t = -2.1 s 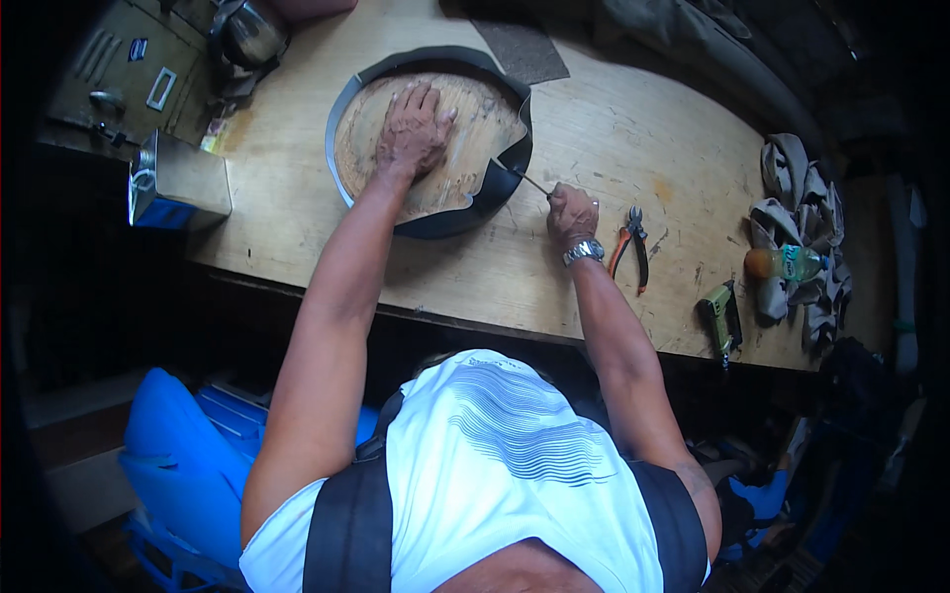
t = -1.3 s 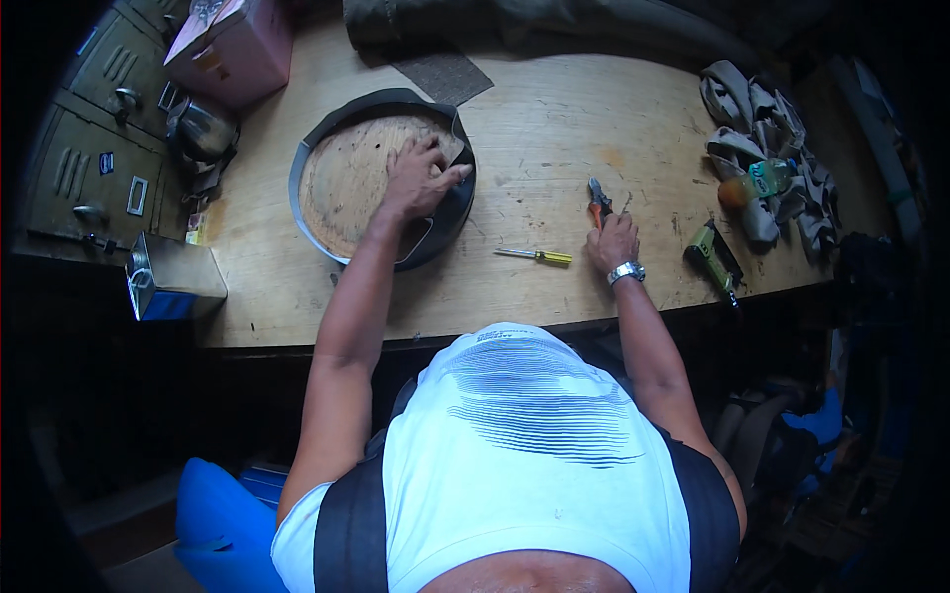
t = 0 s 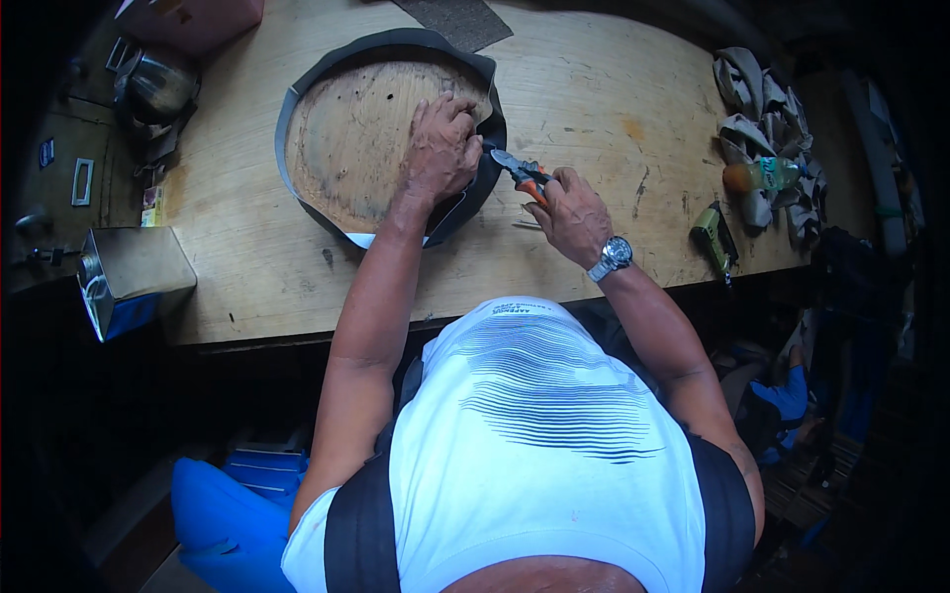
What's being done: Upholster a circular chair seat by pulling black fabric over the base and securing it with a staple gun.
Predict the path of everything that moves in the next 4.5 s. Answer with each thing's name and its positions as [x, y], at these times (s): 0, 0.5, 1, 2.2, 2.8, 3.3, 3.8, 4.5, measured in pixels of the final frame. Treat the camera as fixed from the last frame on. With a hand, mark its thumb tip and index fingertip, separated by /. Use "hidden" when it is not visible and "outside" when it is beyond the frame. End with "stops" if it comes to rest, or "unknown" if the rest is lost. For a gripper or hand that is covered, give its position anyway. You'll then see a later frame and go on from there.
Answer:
round wooden seat with black cover: [389, 141] [388, 135] [390, 137] [398, 143] [398, 143] [398, 143] [398, 143] [395, 179]
yellow-handled screwdriver: [534, 227] [534, 227] [534, 227] [672, 182] [607, 163] [646, 127] stops
orange and black pliers: [527, 175] [632, 173] [665, 212] [678, 218] stops
left hand: [475, 139]/[470, 129] [471, 122]/[466, 118] [513, 171]/[484, 147] [649, 95]/[628, 73] [343, 30]/[394, 19] unknown
right hand: [531, 207]/[546, 193] [614, 184]/[607, 184] [646, 223]/[664, 213] [680, 198]/[679, 193] [629, 172]/[627, 168] [610, 212]/[609, 197] [535, 221]/[526, 209] [520, 213]/[509, 139]

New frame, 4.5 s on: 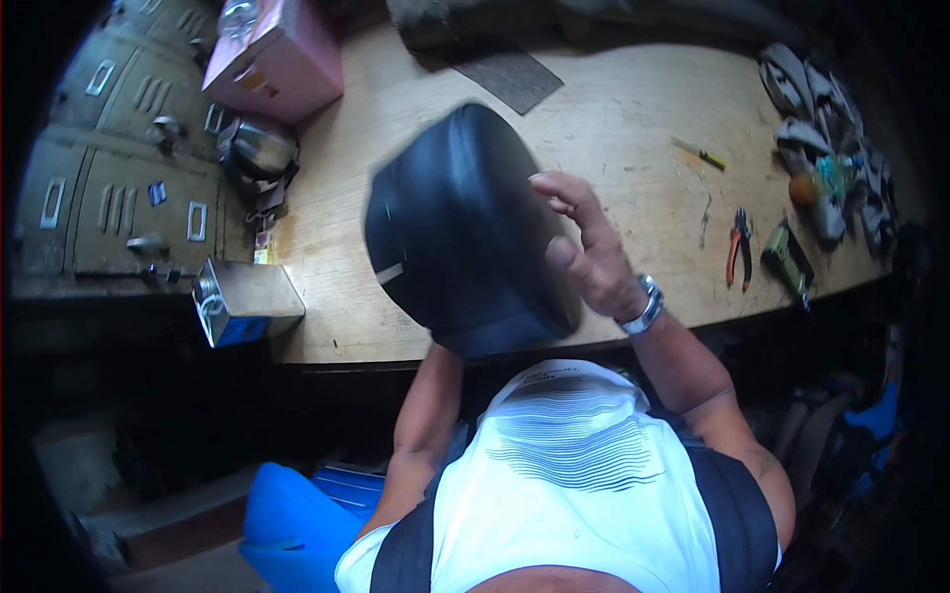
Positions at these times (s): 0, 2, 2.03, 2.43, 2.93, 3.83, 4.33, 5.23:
round wooden seat with black cover: [472, 230] [506, 211] [507, 210] [499, 232] [467, 242] [567, 234] [568, 252] [590, 251]
left hand: [456, 238]/[451, 206] [404, 229]/[449, 188] [407, 228]/[451, 189] [388, 289]/[410, 236] [370, 311]/[385, 273] [490, 220]/[526, 197] [495, 258]/[514, 231] [567, 275]/[554, 253]
right hand: [554, 251]/[545, 189] [577, 228]/[558, 178] [578, 238]/[558, 181] [552, 283]/[542, 222] [538, 221]/[547, 185] [650, 196]/[636, 180] [602, 145]/[559, 139] [558, 189]/[527, 184]

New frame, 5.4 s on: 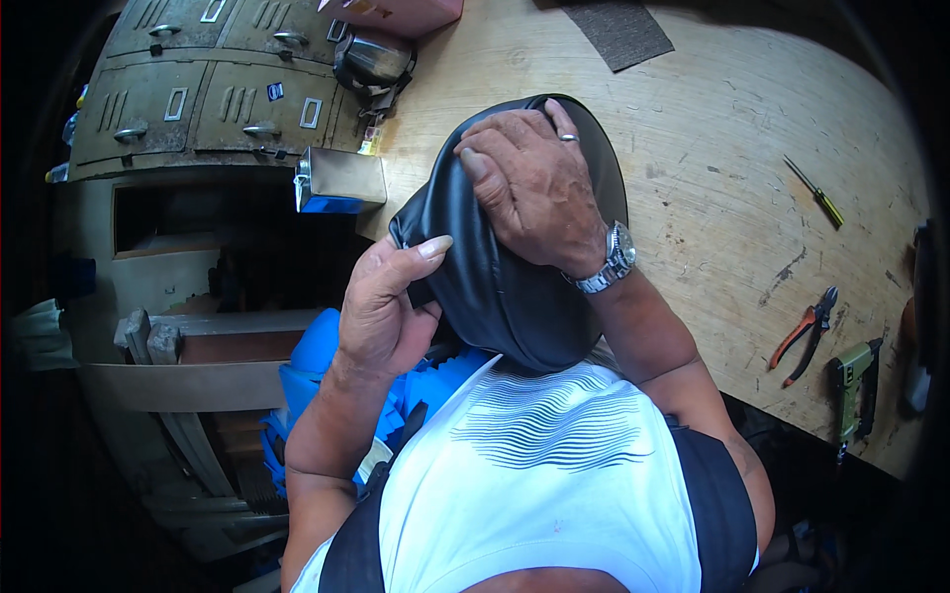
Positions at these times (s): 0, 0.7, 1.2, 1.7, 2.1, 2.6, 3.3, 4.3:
round wooden seat with black cover: [508, 240] [512, 242] [552, 273] [643, 300] [639, 299] [644, 287] [629, 281] [640, 277]
left hand: [432, 243]/[458, 212] [447, 234]/[464, 197] [526, 251]/[555, 199] [635, 240]/[657, 214] [636, 297]/[633, 262] [602, 408]/[605, 293] [568, 282]/[565, 247] [576, 159]/[601, 169]
right hand: [470, 166]/[472, 153] [489, 196]/[475, 131] [630, 218]/[570, 145] [635, 152]/[617, 114] [577, 161]/[603, 160] [558, 170]/[598, 181] [580, 166]/[595, 141] [741, 225]/[709, 174]

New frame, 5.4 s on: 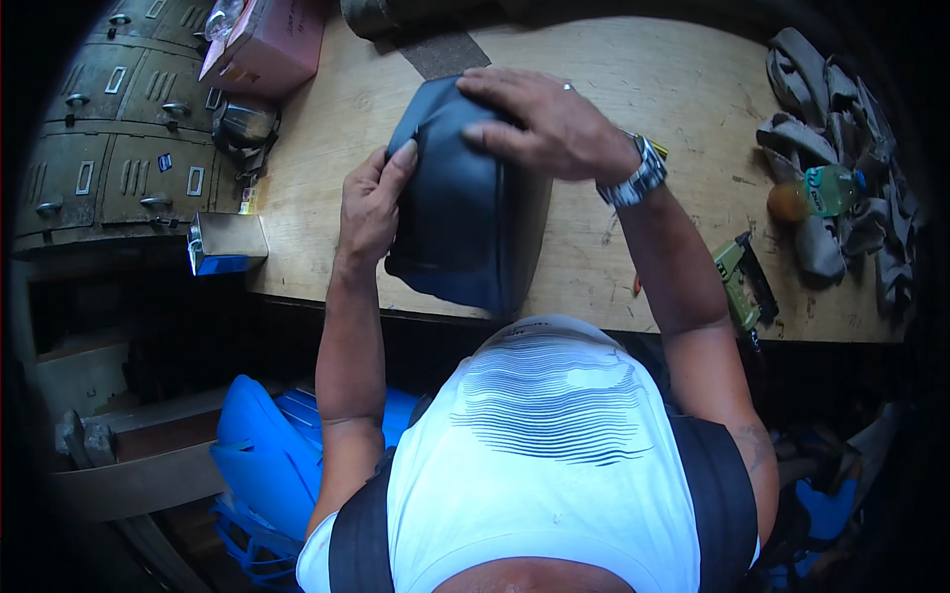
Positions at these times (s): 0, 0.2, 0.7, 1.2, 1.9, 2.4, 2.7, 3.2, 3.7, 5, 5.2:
round wooden seat with black cover: [468, 196] [468, 180] [462, 156] [467, 135] [426, 162] [471, 315] [500, 311] [501, 310] [473, 298] [459, 250] [453, 248]
left hand: [413, 146]/[430, 149] [413, 108]/[426, 128] [399, 157]/[426, 146] [379, 127]/[400, 117] [352, 196]/[366, 183] [456, 380]/[461, 359] [503, 374]/[503, 352] [504, 365]/[504, 345] [432, 382]/[438, 359] [406, 265]/[403, 244] [389, 261]/[403, 231]
right hand: [469, 134]/[472, 77] [476, 97]/[473, 68] [471, 119]/[458, 76] [438, 200]/[421, 141] [504, 138]/[519, 119] [512, 245]/[513, 216] [520, 252]/[514, 219] [465, 358]/[441, 317] [492, 206]/[506, 192] [445, 247]/[407, 173] [484, 322]/[425, 267]

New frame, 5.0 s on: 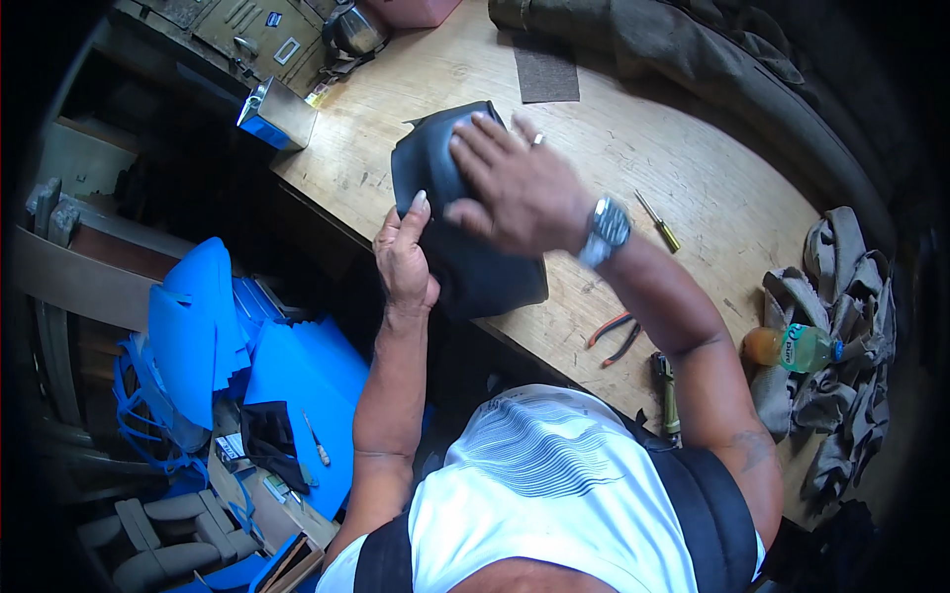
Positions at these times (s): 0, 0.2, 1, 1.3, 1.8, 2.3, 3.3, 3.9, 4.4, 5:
round wooden seat with black cover: [468, 215] [464, 209] [475, 245] [479, 245] [484, 212] [418, 229] [475, 334] [654, 473] [658, 530] [708, 501]
left hand: [420, 202]/[428, 187] [410, 190]/[434, 177] [445, 197]/[447, 178] [445, 191]/[466, 182] [432, 155]/[460, 160] [324, 195]/[364, 192] [404, 316]/[433, 323] [586, 373]/[597, 388] [683, 432]/[678, 446] [757, 447]/[745, 457]
right hand: [459, 204]/[464, 136] [454, 280]/[435, 208] [503, 243]/[501, 174] [502, 240]/[506, 171] [443, 315]/[443, 251] [514, 251]/[519, 229] [603, 347]/[558, 332] [642, 563]/[652, 541] [632, 581]/[647, 563] [682, 538]/[690, 525]

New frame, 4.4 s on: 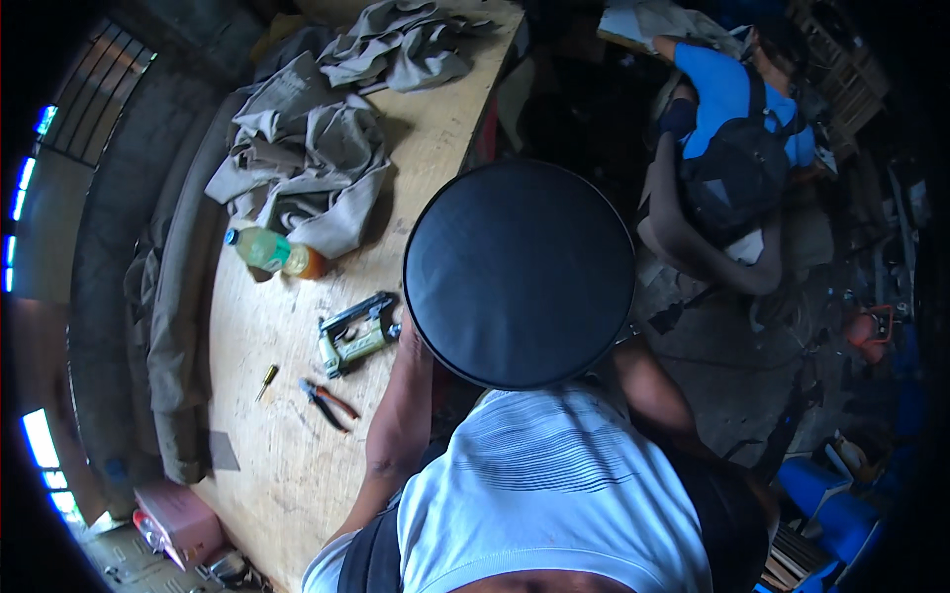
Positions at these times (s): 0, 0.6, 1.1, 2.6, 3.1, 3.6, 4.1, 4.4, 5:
round wooden seat with black cover: [520, 273] [482, 216] [436, 169] [433, 169] [432, 170] [424, 184] [432, 174] [430, 176] [412, 164]
left hand: [390, 319]/[420, 302] [380, 217]/[412, 208] [338, 180]/[341, 177] [395, 178]/[359, 172] [406, 157]/[374, 145] unknown
right hand: [607, 257]/[579, 250] [551, 208]/[538, 201] [485, 172]/[482, 162] [486, 180]/[486, 167] [498, 168]/[487, 172] [496, 165]/[484, 176] [503, 164]/[488, 181] [498, 164]/[482, 176] [463, 136]/[446, 135]

